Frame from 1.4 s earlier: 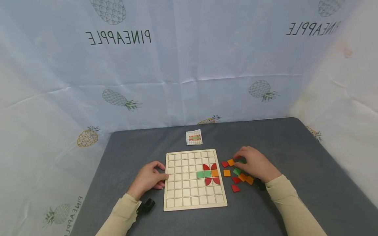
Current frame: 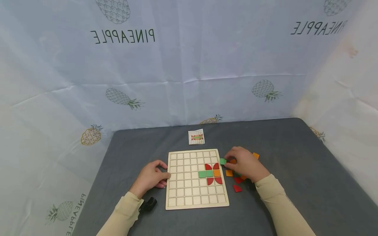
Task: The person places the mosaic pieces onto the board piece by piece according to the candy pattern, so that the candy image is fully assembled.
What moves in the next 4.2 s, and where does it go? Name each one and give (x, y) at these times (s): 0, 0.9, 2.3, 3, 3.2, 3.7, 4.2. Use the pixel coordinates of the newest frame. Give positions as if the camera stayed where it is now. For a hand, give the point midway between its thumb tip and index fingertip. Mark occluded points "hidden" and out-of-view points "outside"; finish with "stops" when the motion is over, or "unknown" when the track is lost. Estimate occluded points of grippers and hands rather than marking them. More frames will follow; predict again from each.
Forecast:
green square tile: (223, 161) (195, 174) stops
green square tile: (239, 171) (239, 171) hidden (239, 171) (240, 169) (238, 168) (208, 167)
right hand: (225, 165) (197, 177) (229, 173) (239, 174) (241, 173) (240, 172) (208, 171)

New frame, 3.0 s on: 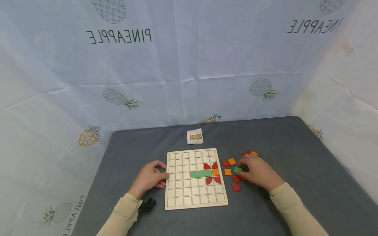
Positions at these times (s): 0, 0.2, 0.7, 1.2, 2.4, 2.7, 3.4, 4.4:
green square tile: (238, 170) (239, 168) (237, 167) (207, 167) (186, 176) stops
right hand: (238, 173) (240, 172) (238, 171) (207, 171) (186, 179) (187, 178) (234, 177) (256, 186)

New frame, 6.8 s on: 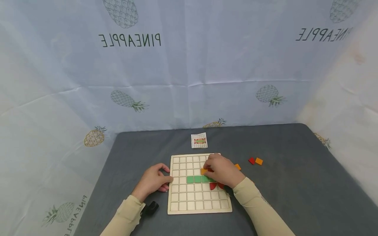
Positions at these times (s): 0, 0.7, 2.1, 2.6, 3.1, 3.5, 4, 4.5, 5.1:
orange square tile: (259, 161) (259, 161) (259, 161) (229, 166) (208, 182) (206, 185) stops
right hand: (204, 175) (247, 162) (260, 165) (230, 170) (210, 187) (207, 190) (207, 190) (207, 190) (234, 168)

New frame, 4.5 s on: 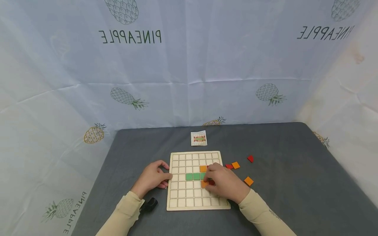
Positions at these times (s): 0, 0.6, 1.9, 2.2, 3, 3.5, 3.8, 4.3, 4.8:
orange square tile: (236, 165) (236, 165) (221, 163) (201, 166) (197, 169) stops
right hand: (206, 188) (233, 166) (223, 167) (202, 170) (197, 172) (201, 170) (220, 174) (249, 184) (252, 185)

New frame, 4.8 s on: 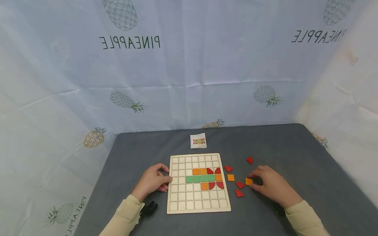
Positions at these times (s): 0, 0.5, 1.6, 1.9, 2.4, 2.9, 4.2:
orange square tile: (249, 182) (235, 175) (197, 186) stops
right hand: (251, 186) (237, 180) (197, 189) (197, 190) (201, 187) (231, 171) (232, 171)

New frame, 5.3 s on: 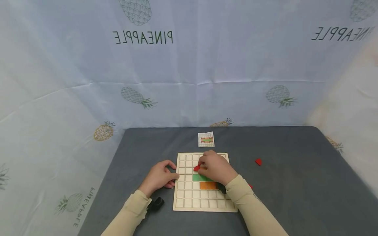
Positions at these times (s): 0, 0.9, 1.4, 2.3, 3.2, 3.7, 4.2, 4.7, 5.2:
red quarter-circle tile: (259, 162) (259, 162) (259, 162) (259, 162) (259, 162) (262, 163) (264, 167) (266, 171) (261, 171)
right hand: (198, 172) (198, 172) (217, 170) (257, 183) (261, 171) (263, 166) (266, 170) (269, 176) (263, 177)

